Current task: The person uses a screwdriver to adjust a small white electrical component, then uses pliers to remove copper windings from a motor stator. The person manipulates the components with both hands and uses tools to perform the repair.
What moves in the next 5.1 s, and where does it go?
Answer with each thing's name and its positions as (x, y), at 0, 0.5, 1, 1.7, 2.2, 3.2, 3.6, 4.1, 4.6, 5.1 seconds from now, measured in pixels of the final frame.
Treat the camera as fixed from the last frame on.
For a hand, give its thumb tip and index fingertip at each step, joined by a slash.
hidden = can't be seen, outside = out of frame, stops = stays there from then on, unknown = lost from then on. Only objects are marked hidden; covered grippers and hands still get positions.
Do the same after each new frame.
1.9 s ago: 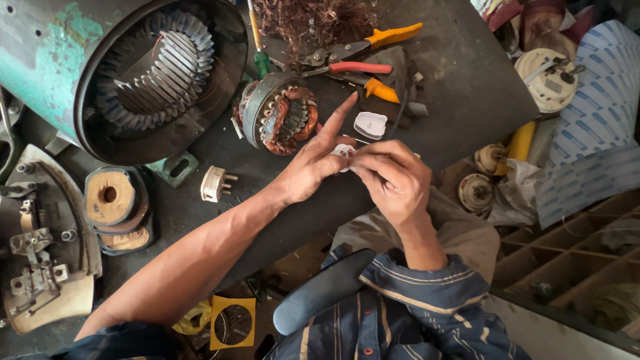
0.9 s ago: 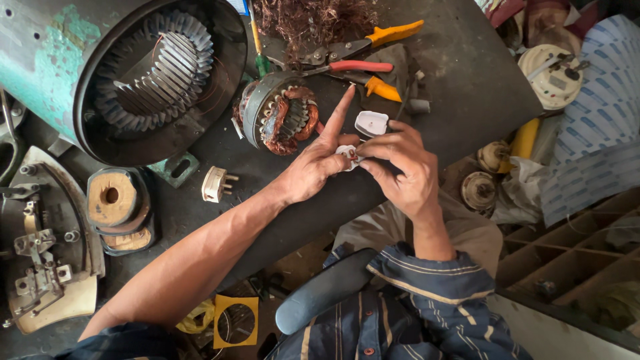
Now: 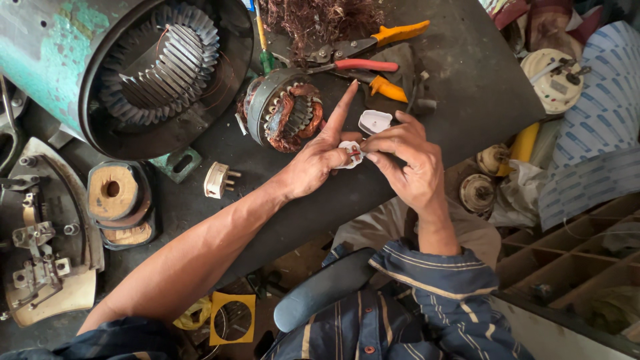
left hand: (345, 165)/(353, 86) (345, 163)/(353, 85) (347, 163)/(352, 86) (346, 160)/(348, 87) (348, 161)/(361, 95) (351, 163)/(363, 97) (350, 165)/(365, 98) (347, 163)/(363, 93) (354, 161)/(365, 92) (355, 158)/(362, 88)
right hand: (368, 154)/(370, 146) (366, 158)/(369, 148) (368, 157)/(371, 147) (370, 150)/(370, 138) (376, 151)/(368, 147) (368, 158)/(357, 153) (374, 150)/(365, 148) (368, 149)/(370, 137) (368, 162)/(366, 144) (367, 158)/(366, 147)

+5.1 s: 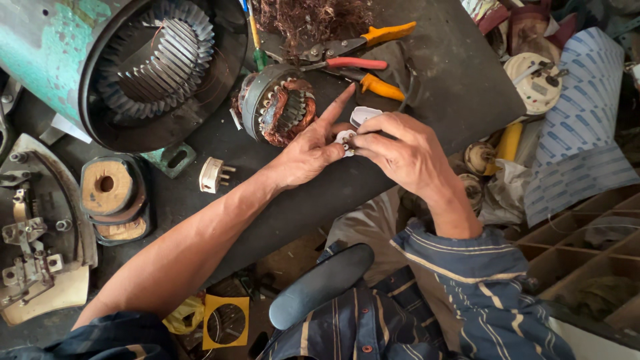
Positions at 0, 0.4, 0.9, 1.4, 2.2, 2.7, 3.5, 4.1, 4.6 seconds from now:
white plastic plug cover: (364, 116) (364, 116) (364, 116) (364, 116) (364, 116) (366, 118) (379, 96) (402, 137) (394, 139)
right hand: (359, 153)/(357, 142) (360, 148)/(356, 141) (366, 143)/(365, 129) (367, 142)/(363, 131) (370, 139)/(366, 129) (377, 122)/(371, 108) (387, 103)/(381, 79) (428, 132)/(415, 117) (390, 156)/(399, 120)

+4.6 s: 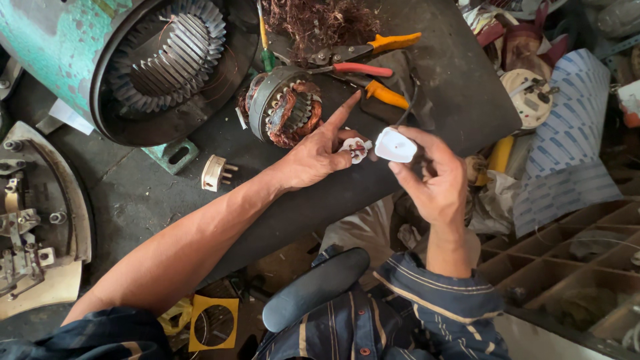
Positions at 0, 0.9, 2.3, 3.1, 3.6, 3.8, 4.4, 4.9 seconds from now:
white three-pin plug body with black cord: (355, 149) (351, 153) (362, 161) (356, 147) (352, 151) (351, 152) (348, 151) (343, 143)
white plastic plug cover: (395, 146) (360, 151) (365, 164) (352, 157) (347, 158) (345, 158) (346, 159) (341, 154)
left hand: (349, 163)/(358, 92) (347, 159)/(358, 92) (359, 176)/(374, 97) (342, 136)/(364, 120) (343, 136)/(350, 105) (345, 140)/(353, 105) (348, 155)/(351, 103) (340, 143)/(361, 115)
right hand: (390, 163)/(401, 129) (364, 166)/(355, 133) (374, 170)/(371, 149) (359, 158)/(369, 154) (354, 166)/(361, 138) (353, 169)/(356, 137) (346, 169)/(354, 132) (362, 153)/(366, 140)

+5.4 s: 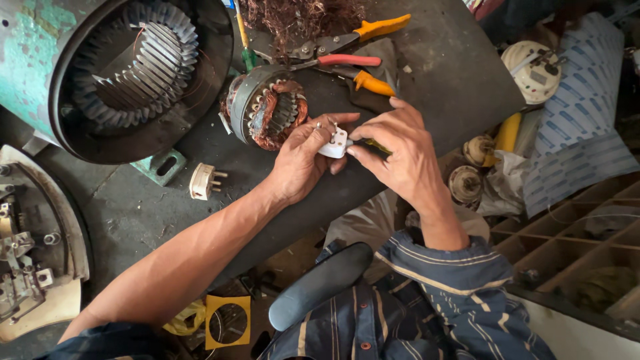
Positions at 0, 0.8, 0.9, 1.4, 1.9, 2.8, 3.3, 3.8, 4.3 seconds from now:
white three-pin plug body with black cord: (335, 140) (336, 140) (336, 139) (334, 138) (333, 138) (328, 137) (357, 179) (328, 149) (324, 145)
left hand: (330, 124)/(355, 117) (330, 125)/(352, 113) (329, 125)/(354, 114) (324, 121)/(348, 110) (326, 119)/(348, 109) (335, 137)/(335, 82) (355, 188)/(374, 132) (332, 167)/(323, 93) (327, 164)/(312, 87)
right hand: (352, 149)/(359, 136) (355, 149)/(356, 139) (353, 149)/(359, 135) (350, 148)/(354, 135) (349, 150)/(357, 140) (382, 152)/(386, 135) (363, 168)/(370, 146) (329, 166)/(332, 155) (346, 154)/(349, 143)

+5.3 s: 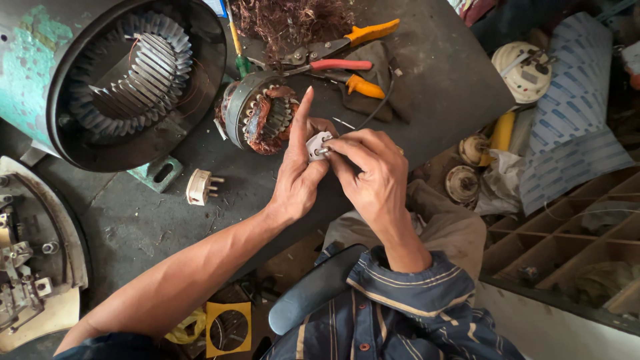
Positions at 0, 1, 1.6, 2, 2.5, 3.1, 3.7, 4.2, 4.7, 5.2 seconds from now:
small yellow-handled screwdriver: (346, 125) (410, 151) (373, 144) (369, 136) (364, 126) (363, 128) (362, 129) (362, 125) (363, 123) (364, 116)
left hand: (324, 165)/(305, 93) (327, 158)/(326, 94) (328, 158)/(325, 94) (328, 159)/(325, 93) (327, 162)/(326, 93) (329, 161)/(325, 93) (327, 161)/(322, 94) (327, 159)/(320, 93) (331, 160)/(322, 92) (339, 157)/(316, 93)
right hand: (333, 152)/(333, 141) (399, 153)/(429, 132) (368, 148)/(397, 121) (364, 140)/(381, 109) (348, 131)/(382, 87) (356, 133)/(381, 89) (353, 132)/(376, 91) (352, 129)/(368, 83) (358, 126)/(370, 85) (350, 124)/(371, 94)

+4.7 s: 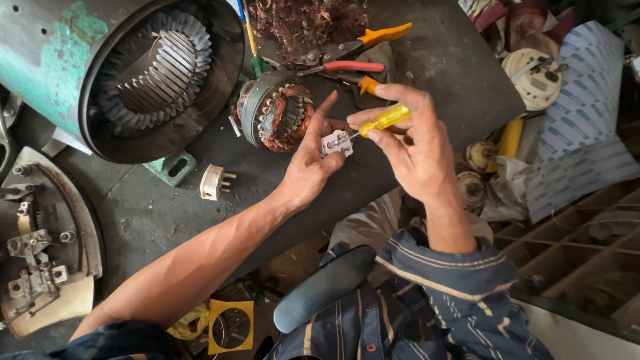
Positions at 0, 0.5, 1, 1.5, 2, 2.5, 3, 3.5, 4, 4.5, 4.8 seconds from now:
white three-pin plug body with black cord: (337, 144) (335, 144) (336, 145) (338, 142) (335, 136) (341, 139) (533, 44) outside outside outside outside
white plastic plug cover: (335, 147) (332, 150) (334, 149) (335, 146) (333, 140) (339, 145) (530, 50) outside outside outside outside
small yellow-handled screwdriver: (377, 123) (378, 117) (381, 120) (392, 123) (422, 110) (312, 43) stops
left hand: (340, 160)/(334, 94) (348, 158)/(327, 95) (349, 160)/(333, 96) (350, 158)/(331, 96) (349, 151)/(332, 90) (355, 155)/(349, 92) (364, 165)/(375, 123) (364, 168)/(377, 138) (365, 171)/(379, 146) stops
right hand: (370, 127)/(383, 87) (361, 125)/(383, 96) (367, 125)/(388, 101) (369, 126)/(395, 109) (404, 103)/(427, 90) (372, 148)/(367, 127) (537, 53)/(539, 38) outside unknown

